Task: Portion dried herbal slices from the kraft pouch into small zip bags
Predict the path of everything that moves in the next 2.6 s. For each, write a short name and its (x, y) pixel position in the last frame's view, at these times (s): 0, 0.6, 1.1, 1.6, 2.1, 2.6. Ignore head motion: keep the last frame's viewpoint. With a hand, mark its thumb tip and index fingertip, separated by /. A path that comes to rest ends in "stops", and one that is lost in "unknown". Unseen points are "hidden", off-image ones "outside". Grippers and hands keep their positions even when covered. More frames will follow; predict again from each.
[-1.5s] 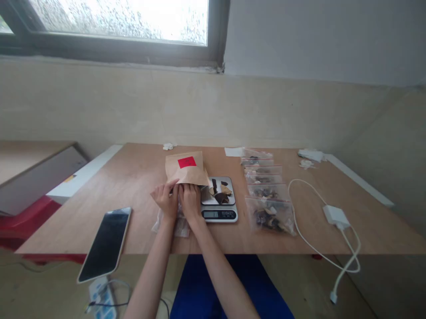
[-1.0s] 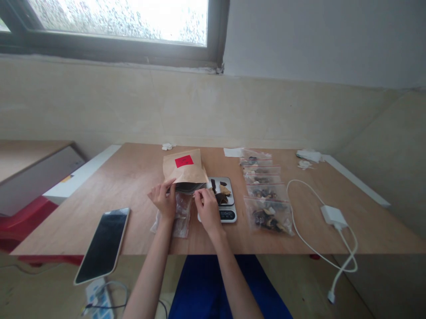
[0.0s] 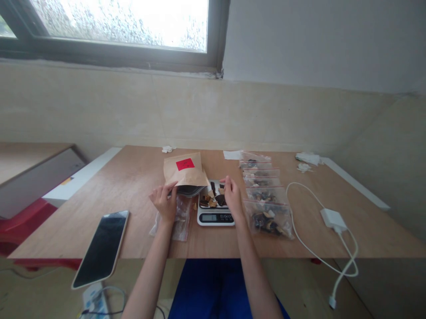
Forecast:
right hand: (228, 177)/(220, 183) (221, 183)/(215, 177) (194, 205)/(185, 208) (190, 208)/(187, 202) (191, 210)/(182, 210) (187, 194)/(177, 194)

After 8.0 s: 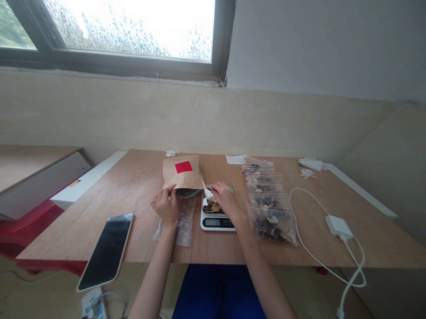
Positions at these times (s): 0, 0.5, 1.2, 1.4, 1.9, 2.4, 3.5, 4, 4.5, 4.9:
small clear zip bag: (182, 224) (182, 224) (182, 224) (182, 224) (182, 224) (182, 224) (182, 224) (184, 207) (197, 200) (222, 206)
left hand: (173, 188)/(173, 185) (173, 188)/(173, 186) (173, 188)/(173, 186) (173, 188)/(173, 186) (173, 188)/(173, 185) (173, 188)/(173, 185) (180, 184)/(178, 181) (191, 214)/(190, 210) (188, 206)/(186, 203) (203, 215)/(205, 211)
right hand: (212, 191)/(205, 189) (220, 186)/(208, 181) (241, 198)/(235, 196) (243, 202)/(237, 201) (239, 206)/(235, 207) (239, 207)/(233, 207) (245, 209)/(237, 206) (240, 210)/(232, 207) (221, 210)/(216, 208) (209, 213)/(206, 217)

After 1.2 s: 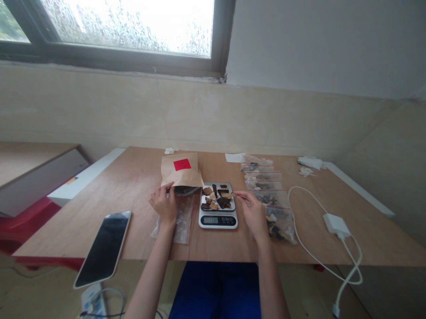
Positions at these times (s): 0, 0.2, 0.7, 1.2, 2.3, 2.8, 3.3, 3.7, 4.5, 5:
small clear zip bag: (180, 222) (180, 222) (180, 222) (180, 222) (180, 222) (181, 204) (193, 197) (218, 204) (200, 198) (197, 196)
left hand: (172, 186)/(172, 183) (172, 186)/(172, 183) (171, 186)/(171, 183) (172, 186)/(171, 183) (178, 182)/(176, 179) (189, 212)/(189, 208) (186, 204)/(184, 200) (201, 213)/(203, 209) (183, 194)/(186, 196) (180, 199)/(183, 199)
right hand: (239, 196)/(234, 194) (241, 200)/(236, 199) (238, 204)/(233, 205) (237, 205)/(231, 205) (243, 207)/(235, 204) (239, 208)/(231, 205) (219, 208)/(214, 206) (207, 211)/(204, 215) (229, 209)/(223, 199) (231, 202)/(225, 198)

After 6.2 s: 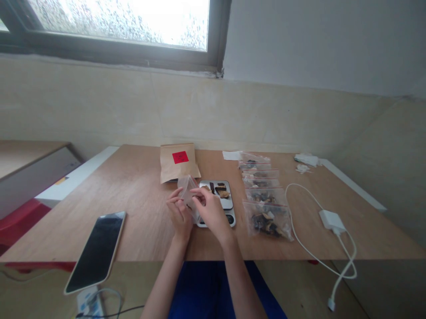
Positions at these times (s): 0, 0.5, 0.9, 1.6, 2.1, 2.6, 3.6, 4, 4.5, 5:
bunch of tan herbal slices: (208, 195) (208, 195) (204, 196) (203, 195) (208, 181) (200, 188) (184, 202) (184, 203) hidden hidden
dark herbal strips: hidden hidden hidden hidden (207, 199) (207, 199) (207, 197) (209, 194) (194, 193) hidden
left hand: (179, 201)/(181, 201) (172, 202)/(175, 201) (172, 202)/(174, 200) (173, 200)/(175, 199) stops
right hand: (195, 197)/(188, 191) (211, 193)/(203, 188) (197, 197)/(198, 187) (198, 192)/(201, 194) (203, 172)/(202, 183) (177, 189)/(178, 194) (204, 200)/(201, 195) (208, 196)/(203, 194) (192, 195)/(190, 188) (207, 194)/(204, 187)

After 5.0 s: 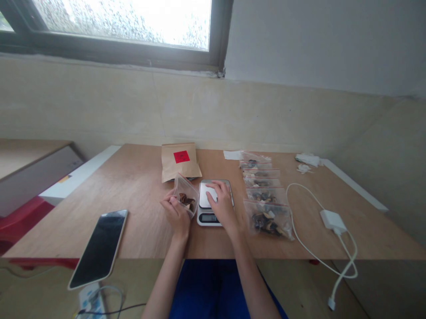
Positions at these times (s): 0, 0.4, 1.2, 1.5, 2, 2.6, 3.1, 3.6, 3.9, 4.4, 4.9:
bunch of dark and tan herbal slices: (223, 193) (222, 193) (218, 194) (213, 187) (193, 187) hidden hidden hidden hidden hidden hidden
round tan herbal slice: hidden hidden hidden hidden (224, 197) (224, 197) (224, 197) (224, 195) (224, 195) (214, 193) hidden
right hand: (208, 193)/(205, 186) (219, 197)/(219, 185) (220, 195)/(214, 187) (217, 190)/(210, 180) (198, 188)/(187, 180) (189, 192)/(177, 188) (187, 191)/(176, 186) (217, 188)/(210, 184) (225, 196)/(221, 194) (215, 195)/(208, 193) (201, 184)/(194, 183)

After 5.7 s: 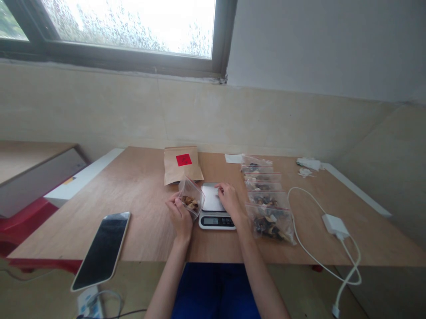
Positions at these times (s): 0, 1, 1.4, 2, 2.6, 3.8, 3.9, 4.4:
small clear zip bag: (190, 198) (187, 204) (215, 213) (215, 224) (222, 223) stops
left hand: (177, 199)/(179, 196) (172, 208)/(176, 210) (187, 211)/(190, 209) (196, 213)/(196, 216) (207, 212)/(205, 211) (200, 213)/(199, 213) stops
right hand: (221, 190)/(214, 189) (199, 216)/(205, 198) (234, 207)/(228, 207) (234, 210)/(227, 210) (234, 214)/(229, 212) (248, 213)/(242, 215) (248, 214)/(243, 217) (245, 212)/(239, 213)

